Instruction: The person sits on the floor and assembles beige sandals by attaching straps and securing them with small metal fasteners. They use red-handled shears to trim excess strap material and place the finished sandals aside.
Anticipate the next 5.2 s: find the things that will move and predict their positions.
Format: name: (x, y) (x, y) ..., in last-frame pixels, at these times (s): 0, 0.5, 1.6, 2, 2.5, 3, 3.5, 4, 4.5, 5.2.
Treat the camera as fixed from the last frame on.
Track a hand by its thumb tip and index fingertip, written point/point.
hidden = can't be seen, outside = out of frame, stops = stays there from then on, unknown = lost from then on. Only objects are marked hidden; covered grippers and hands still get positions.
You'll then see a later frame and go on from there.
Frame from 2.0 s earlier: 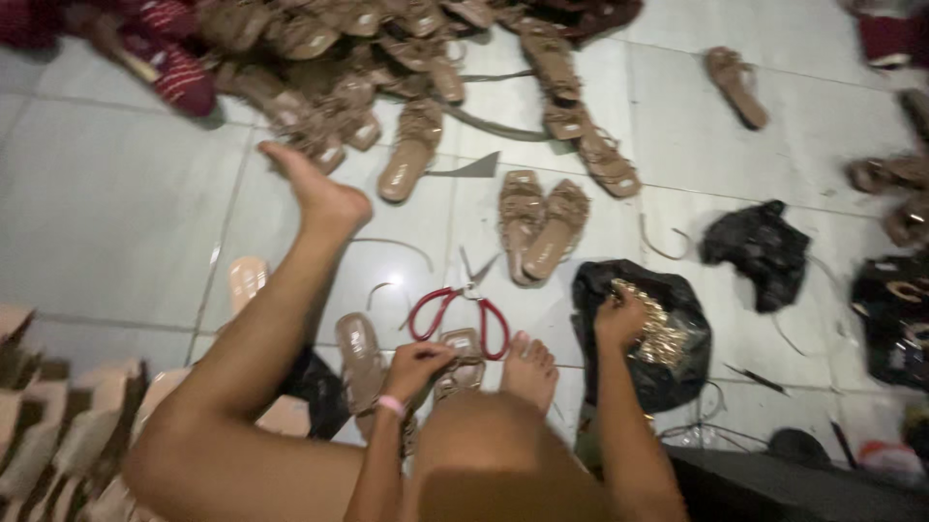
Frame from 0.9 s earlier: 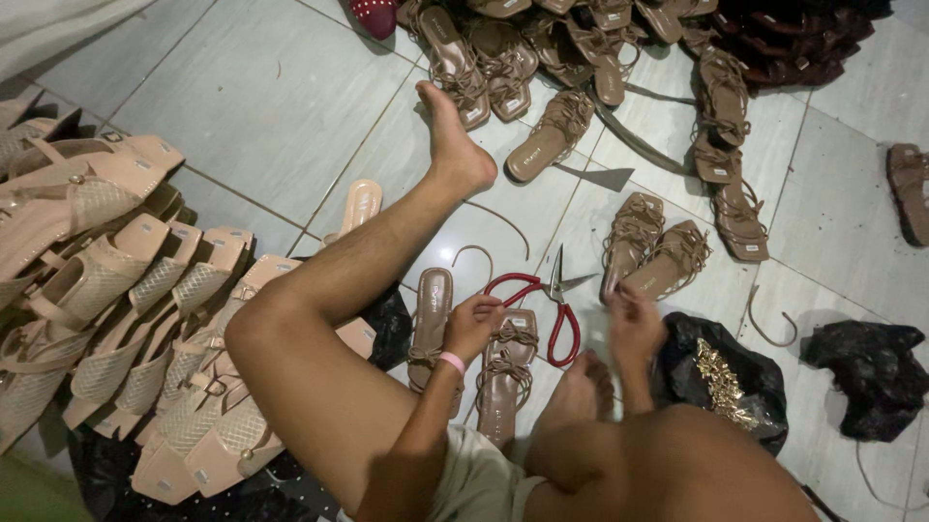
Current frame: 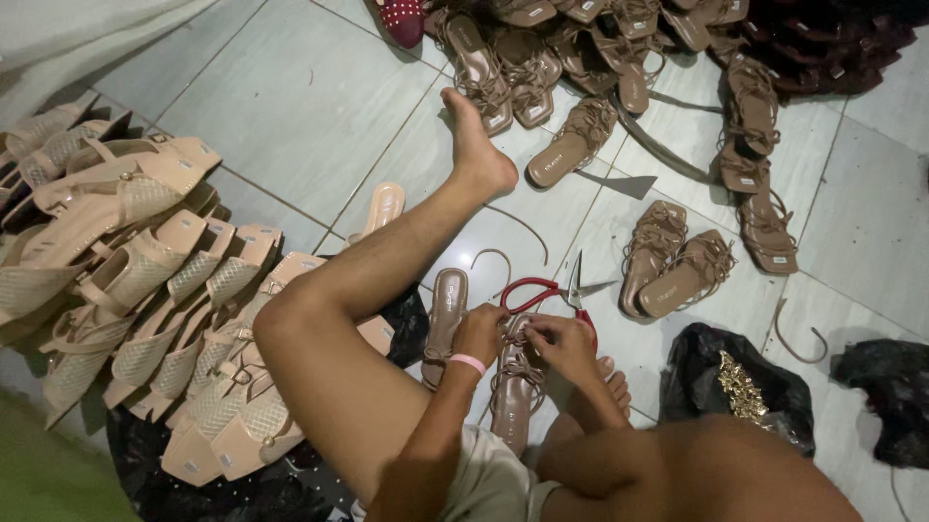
left hand: (504, 326)/(507, 317) (520, 328)/(519, 321) (528, 334)/(522, 327) (528, 336)/(525, 328) (524, 339)/(525, 336) (520, 339)/(520, 336) (521, 336)/(517, 334) (521, 339)/(516, 336) (498, 313)/(495, 310) (516, 339)/(515, 337)
right hand: (522, 323)/(526, 315) (522, 323)/(524, 316) (521, 327)/(520, 320) (525, 332)/(523, 321) (520, 335)/(520, 325) (519, 336)/(517, 326) (518, 334)/(516, 322) (521, 339)/(520, 328) stops

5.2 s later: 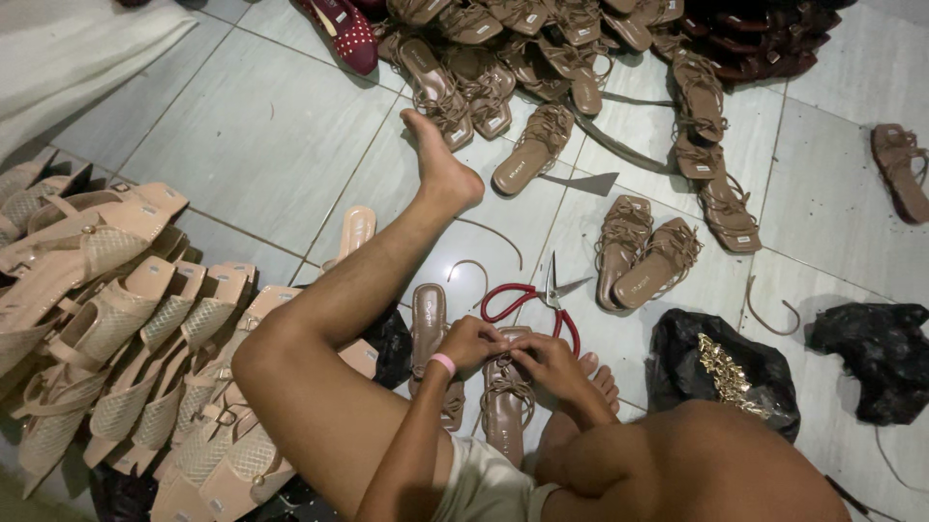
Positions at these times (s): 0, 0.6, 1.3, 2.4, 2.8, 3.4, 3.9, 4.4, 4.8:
left hand: (504, 346)/(503, 344) (501, 347)/(502, 345) (503, 349)/(497, 347) (500, 348)/(493, 344) (478, 319)/(473, 318) (483, 328)/(482, 327) (489, 339)/(493, 333) stops

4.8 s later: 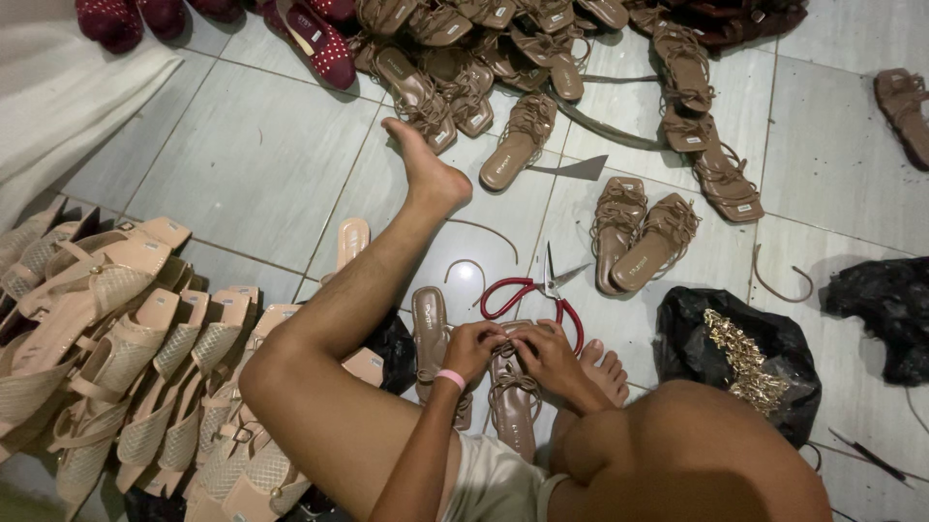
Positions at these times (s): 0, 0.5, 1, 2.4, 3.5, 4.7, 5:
left hand: (500, 337)/(501, 333) (506, 339)/(505, 334) (505, 336)/(504, 331) (509, 340)/(508, 335) (531, 346)/(527, 338) (500, 361)/(499, 358) (514, 355)/(510, 349)
right hand: (502, 335)/(498, 324) (508, 334)/(500, 327) (504, 336)/(502, 324) (513, 345)/(506, 331) (537, 307)/(532, 305) (710, 322)/(721, 321) (727, 319)/(733, 316)

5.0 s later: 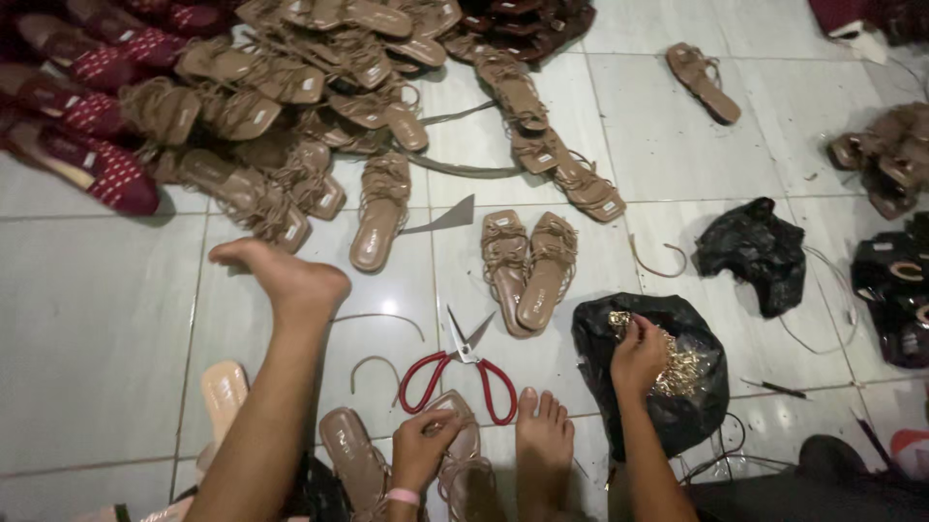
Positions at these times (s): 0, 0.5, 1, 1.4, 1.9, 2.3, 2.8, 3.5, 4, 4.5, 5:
beige strappy sandal: (463, 461) (467, 473) (462, 463) (466, 462) (472, 486) (474, 482) (475, 479) (463, 465) stops
left hand: (457, 421)/(451, 413) (454, 413)/(450, 408) (443, 407)/(441, 403) (450, 410)/(448, 405) (470, 409)/(463, 404) (456, 394)/(450, 393) (454, 399)/(448, 394) (435, 410)/(430, 406) (440, 428)/(430, 411) (437, 421)/(426, 405) (449, 418)/(443, 413)
right hand: (632, 311)/(635, 305) (484, 376)/(484, 364) (474, 368)/(477, 356) (475, 370)/(474, 359) (482, 383)/(476, 378) (486, 376)/(479, 373) (475, 379)/(471, 371) (485, 356)/(483, 346) (477, 420)/(477, 409) (553, 443)/(559, 431) (524, 361)/(523, 351)

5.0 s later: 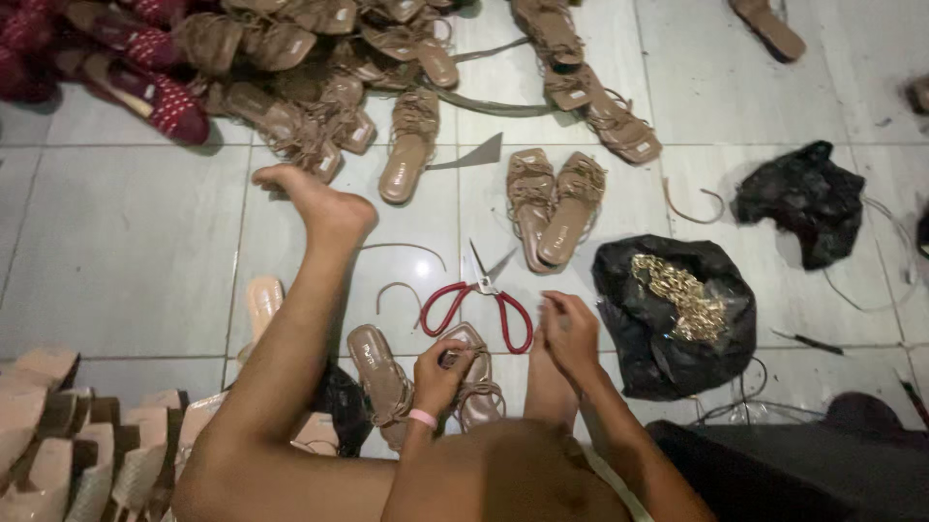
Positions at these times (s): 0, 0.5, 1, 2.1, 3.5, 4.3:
beige strappy sandal: (476, 386) (481, 403) (485, 389) (485, 389) (485, 397) (486, 402)
beige strappy sandal: (572, 209) (572, 209) (584, 202) (605, 190) stops
left hand: (470, 354)/(465, 349) (485, 342)/(478, 338) (509, 298)/(501, 288) (481, 345)/(471, 324) (496, 376)/(489, 367) (494, 373)/(488, 365)
right hand: (545, 301)/(544, 292) (538, 289)/(540, 278) (553, 264)/(547, 254) (521, 316)/(515, 310) (507, 362)/(507, 360) (502, 363)/(505, 370)

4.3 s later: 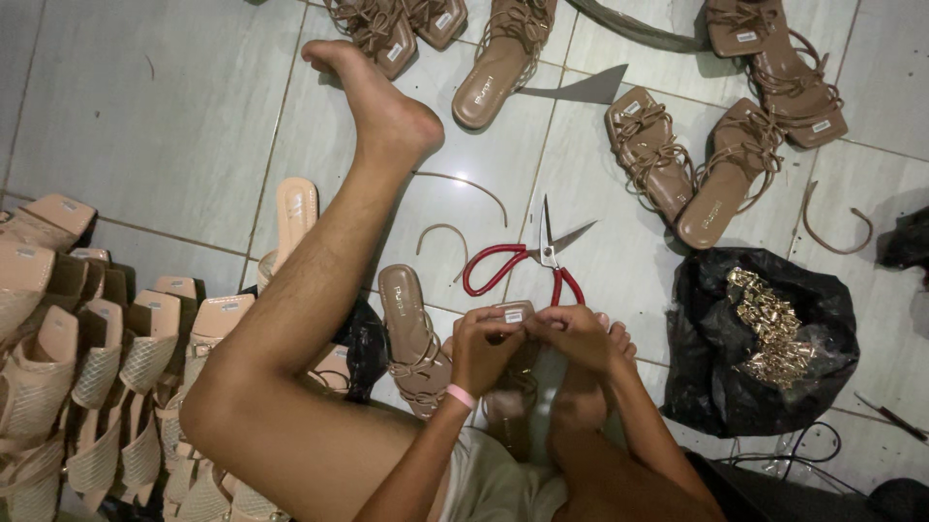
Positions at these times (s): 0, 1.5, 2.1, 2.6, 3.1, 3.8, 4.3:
left hand: (520, 335)/(516, 325) (541, 322)/(536, 314) (540, 315)/(538, 310) (540, 316)/(536, 310) (536, 317)/(534, 308) (536, 314)/(531, 305) (530, 323)/(526, 307)
right hand: (531, 326)/(531, 333) (553, 304)/(546, 304) (539, 298)/(535, 301) (538, 301)/(536, 301) (537, 300)/(537, 297) (536, 309)/(533, 302) (531, 303)/(530, 295)

